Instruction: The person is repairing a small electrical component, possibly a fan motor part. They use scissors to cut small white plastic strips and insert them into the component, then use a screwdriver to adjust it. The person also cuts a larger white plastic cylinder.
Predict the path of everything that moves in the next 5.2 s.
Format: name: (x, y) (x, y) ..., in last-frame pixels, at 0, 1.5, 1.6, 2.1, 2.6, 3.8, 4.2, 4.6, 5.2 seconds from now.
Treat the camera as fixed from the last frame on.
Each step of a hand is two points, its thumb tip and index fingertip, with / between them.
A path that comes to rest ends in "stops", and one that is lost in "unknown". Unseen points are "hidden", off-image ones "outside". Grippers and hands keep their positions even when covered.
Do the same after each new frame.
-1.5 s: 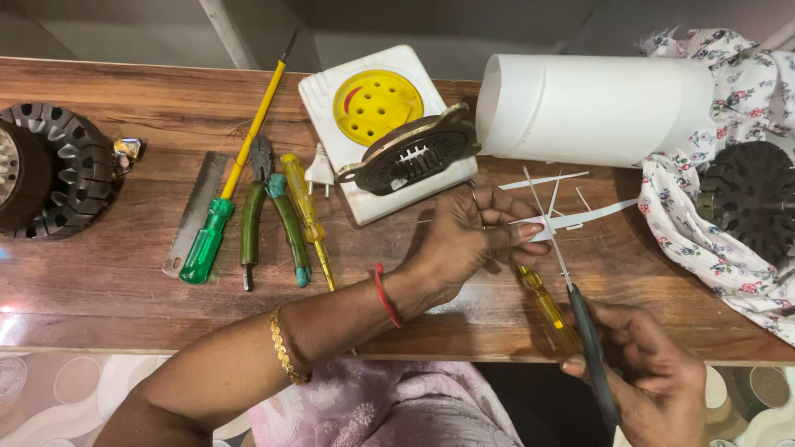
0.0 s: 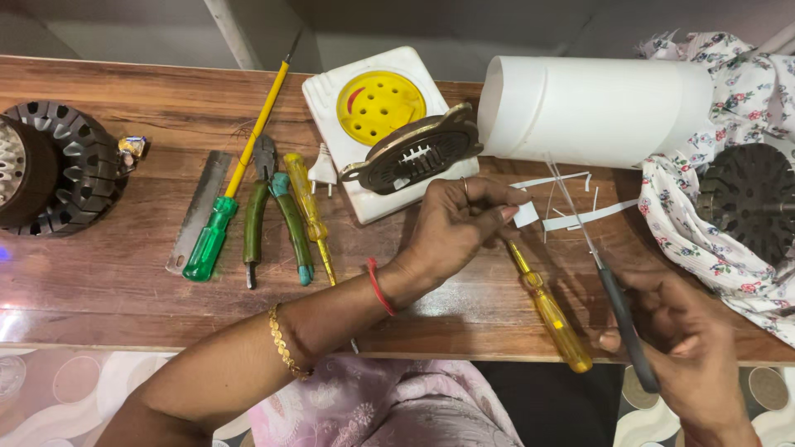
black and red scissors: (604, 273) (566, 285) (569, 284) (562, 273) (564, 280) stops
right hand: (600, 339)/(622, 288) (577, 350)/(602, 292) (575, 350)/(602, 290) (565, 339)/(591, 285) (553, 342)/(581, 287) (561, 350)/(579, 298) (564, 351)/(578, 301) stops

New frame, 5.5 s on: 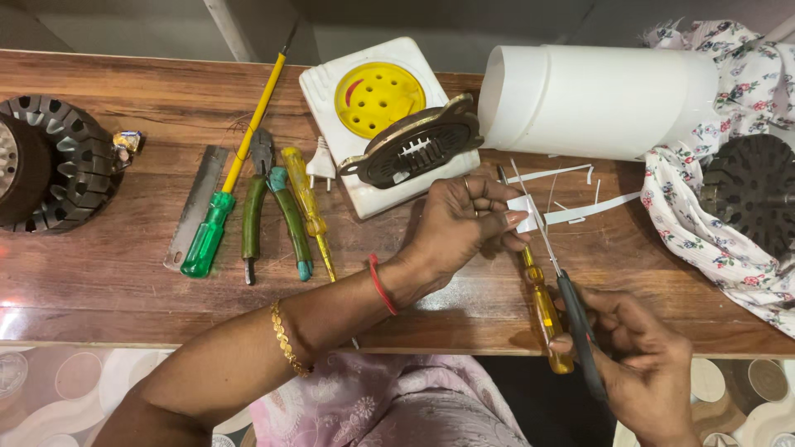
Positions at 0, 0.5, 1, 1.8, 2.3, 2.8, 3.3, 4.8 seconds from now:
black and red scissors: (562, 278) (594, 255) (591, 250) (583, 253) stops
small white plastic piece: (523, 214) (513, 206) (519, 211) (509, 216) (496, 201) (487, 213) hidden hidden
rolled white plastic sheet: (596, 103) (596, 103) (596, 103) (588, 92) (590, 104) (578, 112) (578, 117) (613, 46)
left hand: (517, 214)/(519, 204) (512, 207)/(510, 194) (512, 208)/(513, 187) (509, 227)/(512, 205) (506, 211)/(500, 207) (503, 223)/(492, 216) (510, 189)/(511, 192) (532, 130)/(536, 108)
right hand: (566, 346)/(579, 299) (612, 311)/(624, 281) (595, 259)/(596, 213) (498, 149)/(495, 96) (502, 174)/(506, 150) (552, 109)/(576, 83) (664, 35)/(701, 28) (728, 19)/outside

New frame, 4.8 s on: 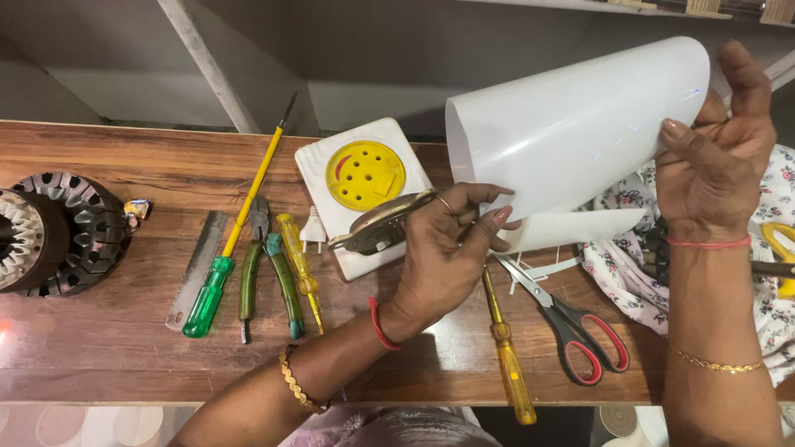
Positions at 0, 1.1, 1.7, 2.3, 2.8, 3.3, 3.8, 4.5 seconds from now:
small white plastic piece: hidden hidden hidden (486, 240) (499, 256) (515, 257) (520, 236) (519, 241)
rolled white plastic sheet: (574, 139) (542, 159) (554, 169) (539, 197) (526, 185) (538, 188) (535, 178) (529, 178)
left hand: (504, 213)/(507, 193) (507, 222)/(513, 213) (492, 251)/(497, 241) (482, 242)/(481, 258) (494, 266)/(489, 271) (510, 266)/(500, 261) (522, 243)/(523, 223) (519, 248)/(517, 241)
right hand: (667, 124)/(723, 56) (599, 171)/(639, 126) (600, 176)/(606, 146) (552, 167)/(544, 155) (547, 153)/(535, 151) (546, 152)/(543, 143) (550, 124)/(546, 120) (540, 129)/(538, 124)

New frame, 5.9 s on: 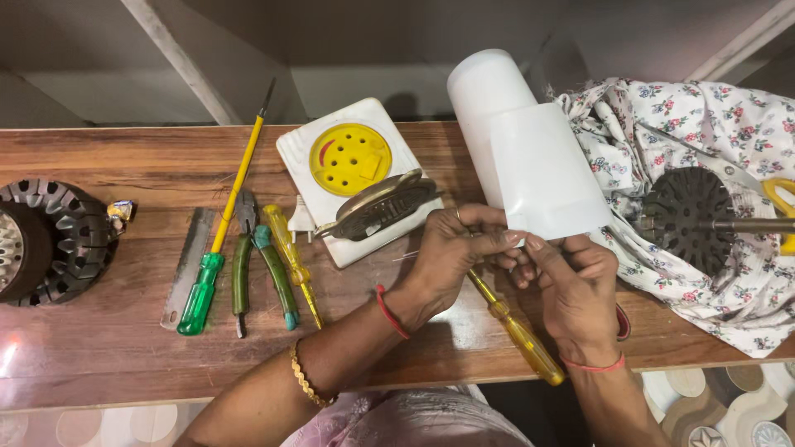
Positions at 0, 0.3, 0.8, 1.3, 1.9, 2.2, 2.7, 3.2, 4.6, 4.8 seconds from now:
black and red scissors: (617, 320) (617, 320) (617, 320) (617, 320) (617, 320) (617, 320) (617, 320) (617, 320) (560, 288) (558, 290)
left hand: (514, 235)/(516, 225) (513, 230)/(512, 231) (513, 232)/(512, 230) (511, 231)/(504, 234) (510, 230)/(502, 236) (513, 228)/(503, 235) (511, 232)/(507, 233) (510, 233)/(504, 236) (508, 230)/(500, 232) (508, 230)/(500, 230)
right hand: (535, 239)/(527, 236) (533, 241)/(526, 238) (531, 242)/(519, 245) (518, 250)/(513, 241) (519, 247)/(508, 242) (511, 249)/(506, 242) (517, 250)/(511, 240) (510, 252)/(507, 242) (578, 323)/(592, 289) (573, 321)/(592, 298)

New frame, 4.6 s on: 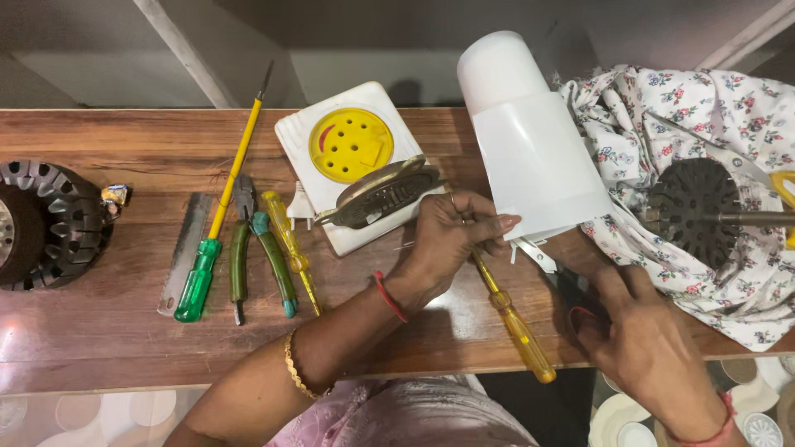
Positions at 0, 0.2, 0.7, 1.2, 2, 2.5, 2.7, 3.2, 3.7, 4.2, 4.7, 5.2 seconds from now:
black and red scissors: (563, 281) (560, 283) (588, 304) (620, 330) (555, 296) (554, 296) (554, 295) (553, 297) (579, 312) (570, 311) (556, 295) (554, 292)
small white plastic piece: (511, 222) (509, 223) (510, 222) (514, 224) (517, 233) (516, 232) (516, 233) (515, 234) (518, 236) (526, 242) stops
left hand: (511, 221)/(502, 223) (510, 221)/(502, 221) (513, 222)/(503, 223) (515, 223)/(509, 223) (510, 225)/(501, 219) (509, 225)/(501, 219) (509, 226)/(500, 221) (511, 227)/(501, 189) (513, 231)/(500, 173) (521, 235)/(506, 168) stops
right hand: (579, 316)/(595, 281) (574, 313)/(593, 291) (618, 347)/(615, 309) (704, 375)/(637, 359) (583, 352)/(578, 365) (582, 347)/(555, 334) (581, 350)/(558, 334) (576, 351)/(552, 329) (620, 358)/(587, 351) (618, 387)/(567, 330) (599, 354)/(566, 341) (589, 350)/(558, 339)

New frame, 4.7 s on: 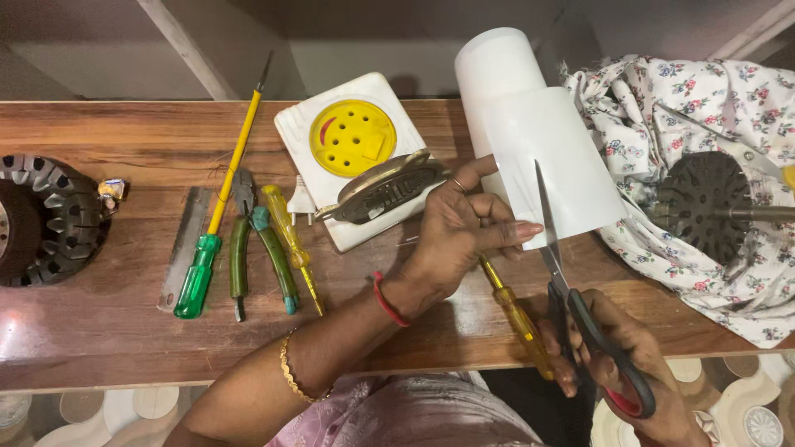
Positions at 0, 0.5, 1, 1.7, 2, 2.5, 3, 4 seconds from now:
small white plastic piece: (533, 236) (531, 234) (527, 232) (528, 235) (526, 235) (526, 235) (525, 236) (503, 214)
left hand: (526, 229)/(513, 158) (529, 228)/(508, 159) (525, 225)/(505, 161) (524, 230)/(502, 156) (523, 229)/(501, 150) (521, 232)/(496, 154) (519, 232)/(501, 156) (509, 205)/(511, 181)
right hand: (608, 351)/(572, 337) (597, 347)/(564, 334) (614, 350)/(568, 332) (599, 347)/(558, 318) (591, 347)/(556, 319) (581, 348)/(560, 322) (580, 346)/(554, 322) (571, 350)/(549, 328)

